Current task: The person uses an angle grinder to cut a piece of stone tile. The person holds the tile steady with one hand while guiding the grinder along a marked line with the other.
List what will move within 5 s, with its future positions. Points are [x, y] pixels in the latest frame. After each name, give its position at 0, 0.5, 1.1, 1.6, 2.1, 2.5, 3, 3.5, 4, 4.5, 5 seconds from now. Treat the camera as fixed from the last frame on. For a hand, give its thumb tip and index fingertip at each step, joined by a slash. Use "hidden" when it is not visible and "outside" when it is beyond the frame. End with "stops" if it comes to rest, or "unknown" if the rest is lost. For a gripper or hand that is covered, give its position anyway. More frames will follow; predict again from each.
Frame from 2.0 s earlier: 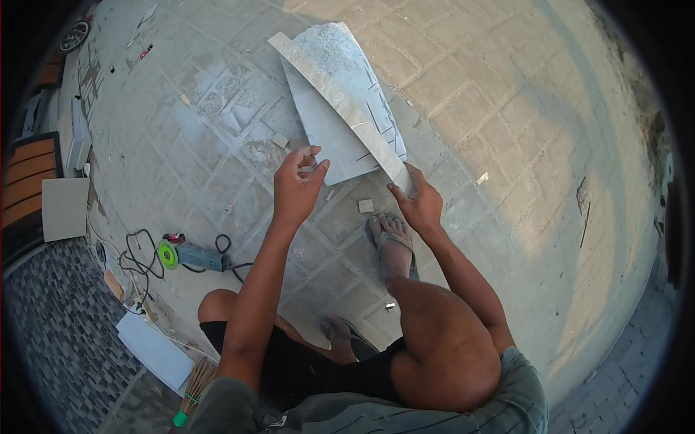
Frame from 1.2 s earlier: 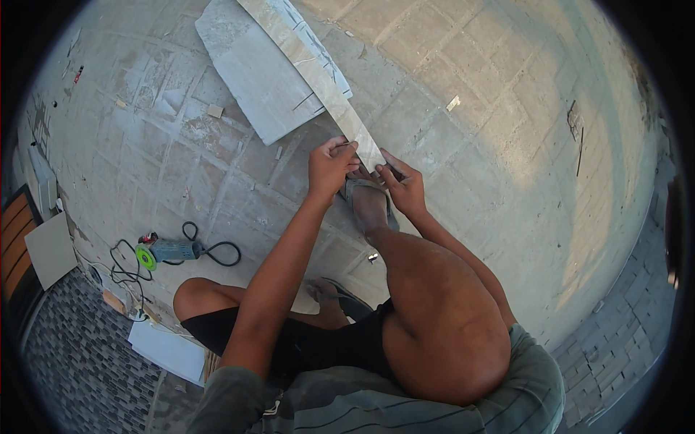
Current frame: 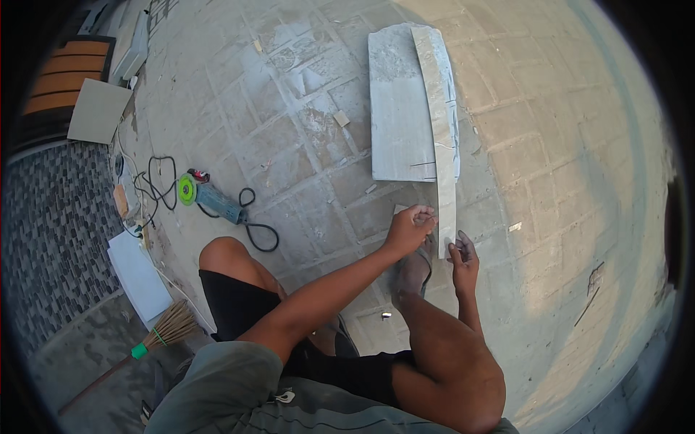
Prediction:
long narrow beige stone tile strip: [441, 128] [448, 103] [448, 103] [448, 103] [448, 103] [448, 103] [448, 103] [448, 103] [448, 103] [464, 132] [460, 149]
teal angle grinder with green disc: [212, 200] [210, 187] [151, 198] [70, 197] [214, 146] [363, 29] [494, 50] [514, 129] [515, 144] [522, 180] [525, 181]
left hand: [434, 219]/[431, 215] [229, 187]/[218, 204] [193, 184]/[204, 173] [84, 175]/[99, 143] [256, 144]/[283, 124] [365, 120]/[339, 84] [451, 126]/[456, 89] [463, 191]/[477, 160] [451, 106]/[429, 68] [468, 133]/[470, 102] [466, 157]/[471, 124]
right hand: [452, 245]/[456, 234] [494, 208]/[501, 200] [256, 188]/[252, 165] [181, 229]/[175, 182] [275, 200]/[270, 179] [356, 78]/[358, 64] [476, 72]/[463, 70] [505, 140]/[499, 128] [484, 164]/[483, 157] [485, 197]/[493, 192] [487, 199]/[496, 192]

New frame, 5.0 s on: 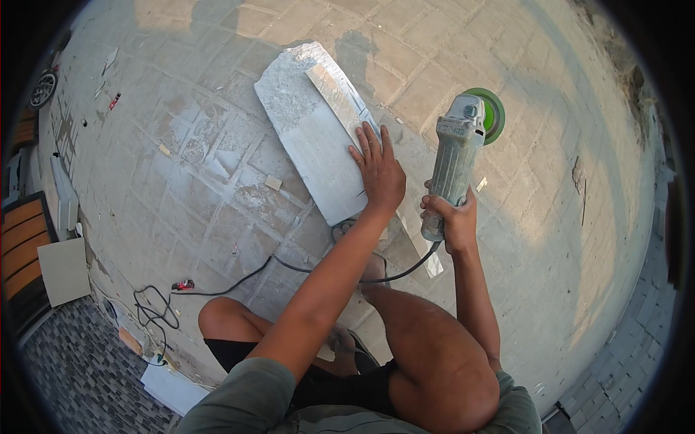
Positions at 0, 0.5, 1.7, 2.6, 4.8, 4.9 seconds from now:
long narrow beige stone tile strip: [382, 165] [377, 158] [368, 163] [352, 123] [328, 72] [328, 72]
teal angle grinder with green disc: [456, 163] [428, 150] [301, 119] [315, 82] stops
left hand: [392, 160]/[380, 128] [375, 172]/[350, 127] [356, 173]/[349, 141] [359, 168]/[348, 135] [371, 173]/[351, 132] [372, 174]/[352, 132]
right hand: [430, 197]/[436, 181] [403, 192]/[420, 166] [314, 177]/[333, 128] [320, 127]/[339, 94] [321, 121]/[336, 101] [321, 120]/[336, 101]

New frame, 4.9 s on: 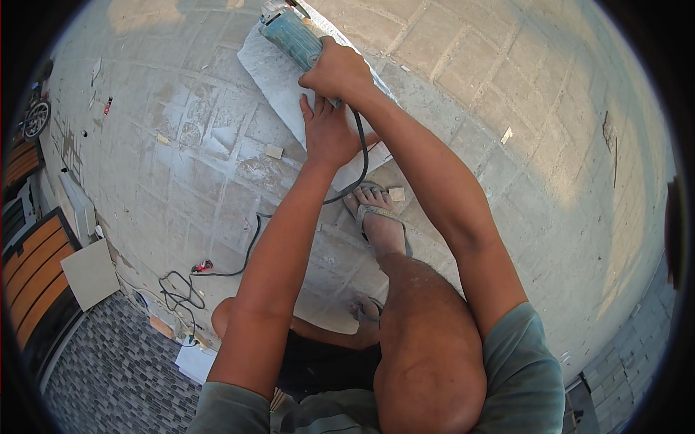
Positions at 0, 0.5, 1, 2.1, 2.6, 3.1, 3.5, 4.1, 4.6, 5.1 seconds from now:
teal angle grinder with green disc: [295, 41] [295, 42] [295, 39] [297, 42] [301, 42] [300, 44] [302, 44] [302, 45] [306, 45] [308, 48]
right hand: [309, 80]/[325, 57] [307, 81]/[325, 57] [309, 78]/[326, 55] [313, 84]/[328, 61] [315, 84]/[331, 63] [316, 84]/[331, 64] [317, 85]/[332, 65] [318, 87]/[333, 63] [321, 87]/[336, 65] [324, 90]/[338, 71]

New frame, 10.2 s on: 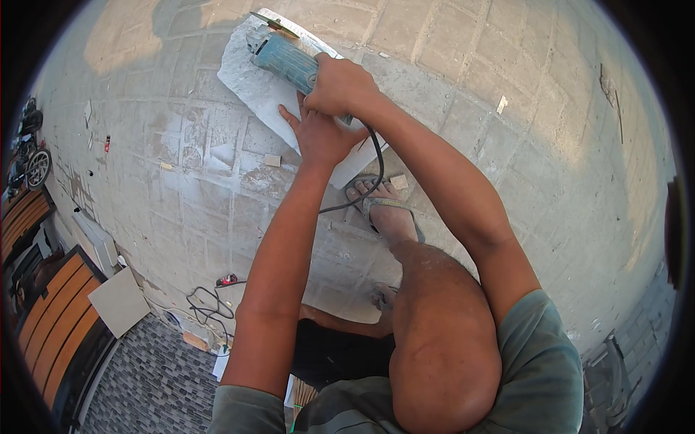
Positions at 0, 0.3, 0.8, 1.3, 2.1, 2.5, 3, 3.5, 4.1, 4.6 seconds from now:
long narrow beige stone tile strip: [307, 47] [308, 47] [310, 48] [311, 49] [314, 53] [315, 55] [318, 55] [319, 56] [323, 59] [326, 61]
teal angle grinder with green disc: [290, 63] [291, 64] [294, 65] [295, 66] [299, 69] [300, 71] [303, 71] [304, 72] [309, 77] [314, 81]
right hand: [315, 100]/[327, 77] [317, 102]/[328, 77] [316, 105]/[329, 77] [315, 107]/[331, 78] [324, 108]/[335, 80] [324, 109]/[335, 84] [327, 111]/[336, 81] [330, 112]/[339, 82] [335, 117]/[345, 87] [341, 122]/[351, 90]

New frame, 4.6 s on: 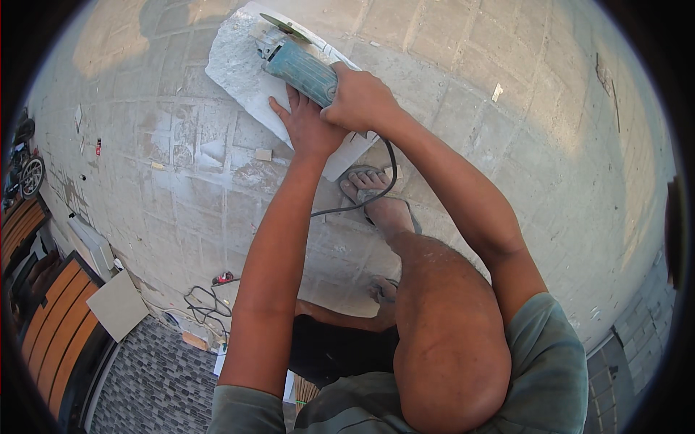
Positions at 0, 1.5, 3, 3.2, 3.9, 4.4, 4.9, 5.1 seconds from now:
long narrow beige stone tile strip: [315, 52] [308, 46] [283, 41] stops
teal angle grinder with green disc: [303, 72] [293, 64] [307, 75] [308, 75] [313, 78] [317, 80] stops
right hand: [331, 113]/[341, 80] [320, 105]/[331, 70] [336, 118]/[346, 78] [337, 119]/[346, 79] [343, 120]/[350, 89] [344, 126]/[354, 81] [349, 127]/[356, 92] [349, 127]/[357, 93]

